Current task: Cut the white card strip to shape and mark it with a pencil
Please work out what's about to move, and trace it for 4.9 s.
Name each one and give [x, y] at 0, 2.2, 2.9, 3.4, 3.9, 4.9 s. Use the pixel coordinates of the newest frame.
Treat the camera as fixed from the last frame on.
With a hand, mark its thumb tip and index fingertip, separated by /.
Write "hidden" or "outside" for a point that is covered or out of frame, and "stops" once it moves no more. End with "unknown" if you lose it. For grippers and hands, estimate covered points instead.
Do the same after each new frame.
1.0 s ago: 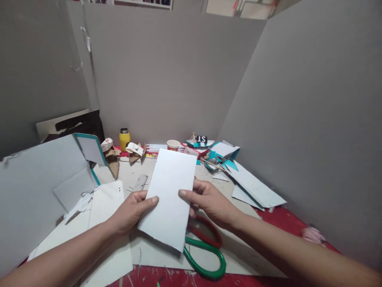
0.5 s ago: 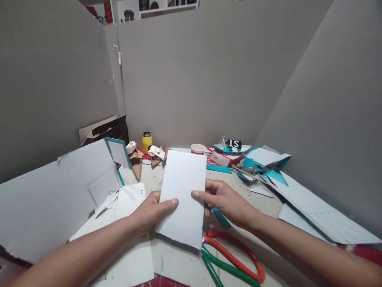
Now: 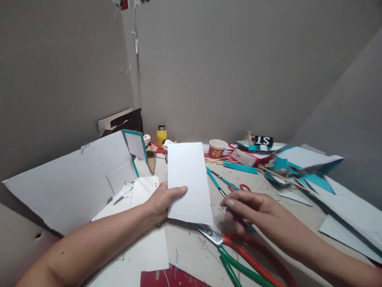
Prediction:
white card strip: [189, 183] [202, 185] [212, 193] [200, 182] [194, 181] [204, 190]
large green and orange scissors: [236, 251] [236, 251] [236, 251] [244, 257] [241, 258] [282, 204]
left hand: [191, 190]/[191, 188] [199, 200]/[201, 194] [204, 202]/[211, 202] [196, 197]/[197, 192] [195, 198]/[196, 189] [189, 183]/[191, 183]
right hand: [221, 198]/[225, 212] [274, 209]/[262, 219] [234, 220]/[237, 238] outside/[254, 268] outside/[257, 274] [264, 206]/[258, 196]

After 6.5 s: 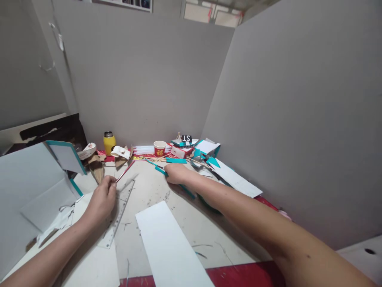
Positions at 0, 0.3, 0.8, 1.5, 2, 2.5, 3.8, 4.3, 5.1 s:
red pencil: [124, 174] [130, 177] [127, 176] [121, 174] [125, 171] [124, 175] [124, 172] [120, 169] [155, 191]
bunch of teal and white card offcuts: [173, 179] [168, 171] [162, 166] [194, 170] [204, 236] [207, 220] outside outside hidden
left hand: [118, 184]/[118, 185] [122, 184]/[121, 189] [124, 184]/[118, 194] [125, 183]/[123, 189] [126, 183]/[123, 193] [125, 184]/[122, 194] [124, 184]/[120, 195] [125, 185]/[124, 182] [174, 251]/[160, 274]
right hand: [165, 178]/[165, 174] [167, 173]/[167, 169] [162, 167]/[162, 164] [179, 165]/[179, 167] [204, 257]/[209, 247] [204, 227]/[211, 236] outside outside [174, 236]/[152, 220]

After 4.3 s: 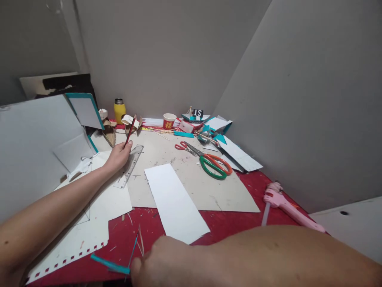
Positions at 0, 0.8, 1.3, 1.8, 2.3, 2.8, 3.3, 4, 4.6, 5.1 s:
red pencil: [130, 132] [162, 151] [187, 167] [167, 153] [167, 141] [178, 137] [180, 140] [177, 144] stops
clear plastic ruler: [130, 167] [130, 167] [132, 159] [132, 158] [136, 151] [160, 159] [163, 155] [160, 159] [163, 158] [154, 167]
left hand: [134, 146]/[133, 144] [178, 186]/[166, 198] [141, 159]/[133, 158] [134, 159]/[130, 158] [138, 152]/[134, 153] [168, 143]/[159, 153] [168, 148]/[163, 155] [167, 148]/[155, 156] [155, 137]/[156, 142] [162, 142]/[154, 152]
right hand: outside [179, 177]/[161, 165] [190, 170]/[184, 169] [164, 157]/[162, 158] [158, 147]/[160, 150] [163, 137]/[168, 141] [167, 135]/[170, 142] [164, 137]/[168, 144] [164, 137]/[168, 144] [162, 139]/[166, 147]

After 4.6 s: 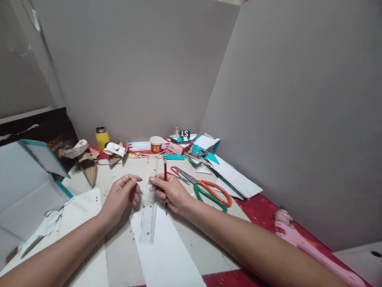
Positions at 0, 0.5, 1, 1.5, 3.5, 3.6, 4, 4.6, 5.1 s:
red pencil: [165, 182] [163, 183] [167, 181] [164, 181] [221, 133] [222, 134] [219, 140] [218, 130] [230, 129]
clear plastic ruler: [150, 203] [139, 220] [143, 211] [140, 205] [134, 193] [134, 194] [135, 195] [137, 194] [138, 191]
teal-edged white cardboard piece: [205, 143] [205, 143] [205, 143] [205, 143] [203, 140] [202, 140] [203, 141] [208, 129] [212, 118]
left hand: [138, 177]/[141, 181] [146, 185]/[138, 198] [151, 189]/[147, 202] [141, 180]/[136, 199] [138, 180]/[135, 178] [138, 179]/[135, 178] [138, 181]/[135, 179] [138, 183]/[136, 180] [139, 185]/[137, 180]
right hand: [148, 178]/[155, 184] [145, 182]/[152, 188] [151, 173]/[157, 184] [147, 178]/[154, 187] [210, 135]/[213, 136] [210, 136]/[213, 138] [206, 139]/[208, 140] [211, 131]/[213, 129] [216, 125]/[217, 122]

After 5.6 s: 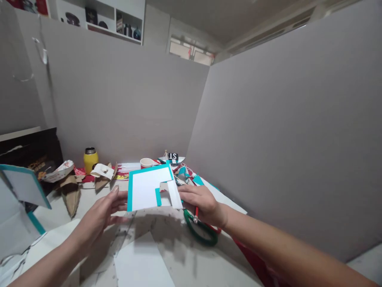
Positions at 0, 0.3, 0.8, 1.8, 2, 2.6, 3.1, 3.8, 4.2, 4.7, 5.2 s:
red pencil: [196, 214] [190, 226] [175, 200] [230, 181] [229, 183] [198, 170] [188, 173] [185, 173] [186, 175] [186, 177] [201, 166]
teal-edged white cardboard piece: [153, 188] [145, 210] [147, 221] [223, 192] [223, 194] [210, 201] stops
T-shaped wooden stick piece: hidden hidden hidden hidden hidden hidden hidden hidden hidden [182, 178] [189, 161]
left hand: [123, 191]/[133, 194] [137, 206]/[144, 201] [140, 212]/[130, 189] [139, 216]/[138, 213] [140, 217]/[139, 215] stops
right hand: [182, 201]/[172, 197] [175, 215]/[163, 206] [158, 214]/[156, 198] [229, 188]/[232, 184] [232, 190]/[234, 188] [198, 176]/[199, 173] [186, 177]/[187, 175] [184, 179]/[186, 177] [185, 185]/[185, 181] [185, 182]/[184, 178] [188, 166]/[188, 166]

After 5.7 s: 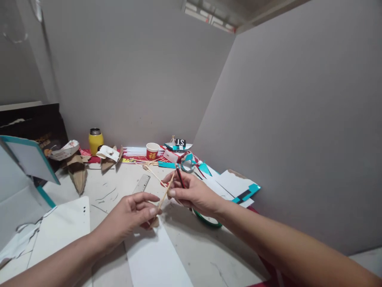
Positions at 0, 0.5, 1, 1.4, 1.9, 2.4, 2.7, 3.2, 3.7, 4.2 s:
red pencil: [180, 179] [185, 188] [208, 150] [197, 149] [193, 147] [194, 139] [178, 146] [185, 141] [198, 141] [204, 144]
T-shaped wooden stick piece: [164, 190] [163, 198] [194, 158] [193, 155] [188, 153] [187, 150] [175, 161] [171, 159] [188, 155] [198, 146]
left hand: [159, 207]/[159, 200] [162, 212]/[158, 213] [157, 202]/[154, 197] [155, 204]/[154, 206] [156, 204]/[155, 206] [155, 202]/[154, 205] [176, 176]/[175, 161] [178, 166]/[178, 174] [190, 157]/[190, 158] [186, 164]/[183, 162]
right hand: [169, 194]/[166, 182] [170, 203]/[166, 200] [194, 162]/[191, 164] [194, 158]/[197, 158] [189, 154]/[188, 153] [189, 150]/[193, 149] [175, 161]/[177, 157] [173, 152]/[172, 149] [184, 152]/[189, 153] [193, 148]/[193, 147]

